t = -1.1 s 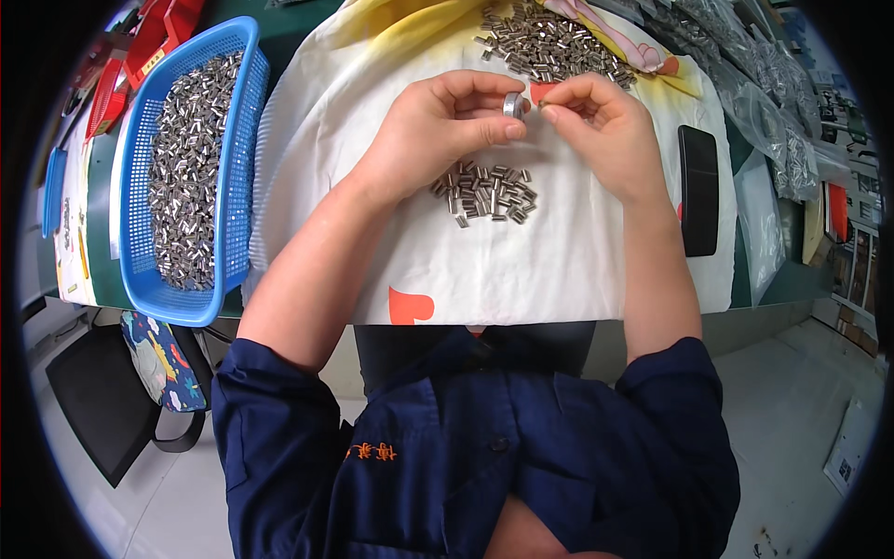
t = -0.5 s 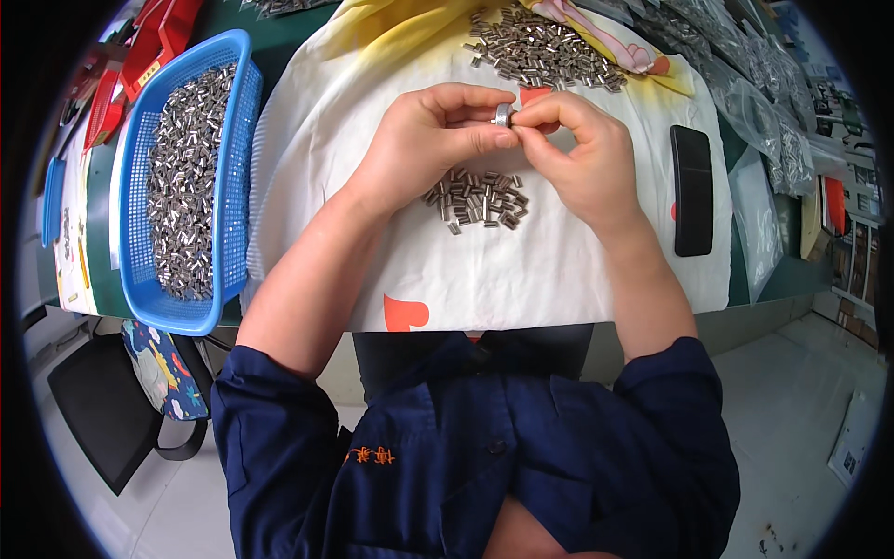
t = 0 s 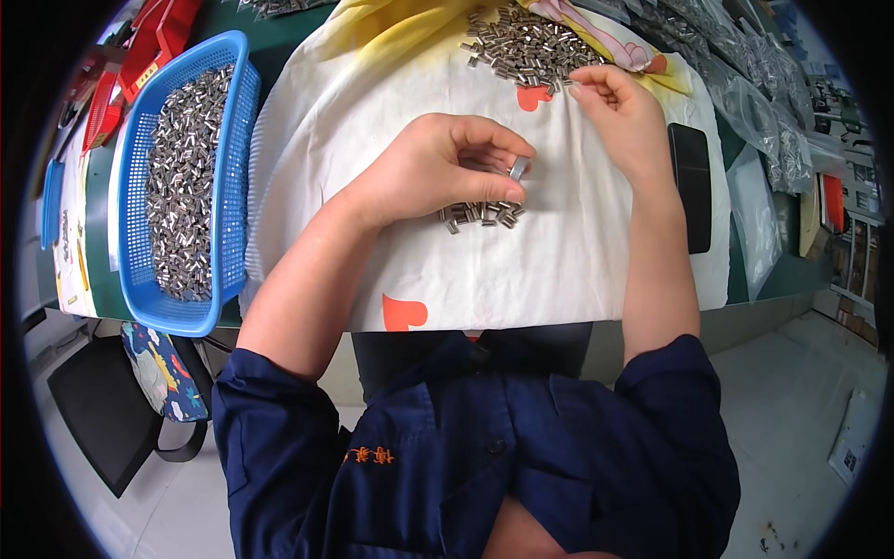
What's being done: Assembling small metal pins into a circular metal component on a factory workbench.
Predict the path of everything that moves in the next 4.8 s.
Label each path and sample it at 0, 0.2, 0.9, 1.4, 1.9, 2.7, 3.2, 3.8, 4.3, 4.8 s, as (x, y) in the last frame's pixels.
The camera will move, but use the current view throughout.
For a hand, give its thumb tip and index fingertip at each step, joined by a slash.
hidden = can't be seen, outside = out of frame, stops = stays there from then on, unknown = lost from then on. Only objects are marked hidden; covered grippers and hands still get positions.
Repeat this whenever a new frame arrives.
silver metal ring: (518, 168) (512, 160) (500, 112) (501, 123) (514, 151) (494, 117) (520, 166) (498, 109) (504, 114) (522, 171)
small metal pin: (566, 82) (543, 93) (510, 122) (489, 126) hidden hidden hidden hidden hidden hidden
small metal pin: hidden hidden hidden hidden hidden hidden (509, 74) (509, 113) (494, 120) hidden
left hand: (507, 192)/(522, 153) (506, 186)/(520, 148) (502, 135)/(502, 99) (505, 142)/(503, 111) (508, 178)/(518, 140) (504, 137)/(497, 107) (514, 188)/(523, 153) (505, 131)/(504, 100) (509, 136)/(510, 106) (512, 194)/(525, 160)
right hand: (561, 94)/(560, 84) (553, 96)/(551, 88) (521, 125)/(517, 117) (521, 131)/(521, 120) (526, 92)/(525, 86) (515, 129)/(516, 118) (521, 80)/(524, 73) (520, 120)/(518, 113) (519, 128)/(524, 123) (508, 79)/(508, 70)

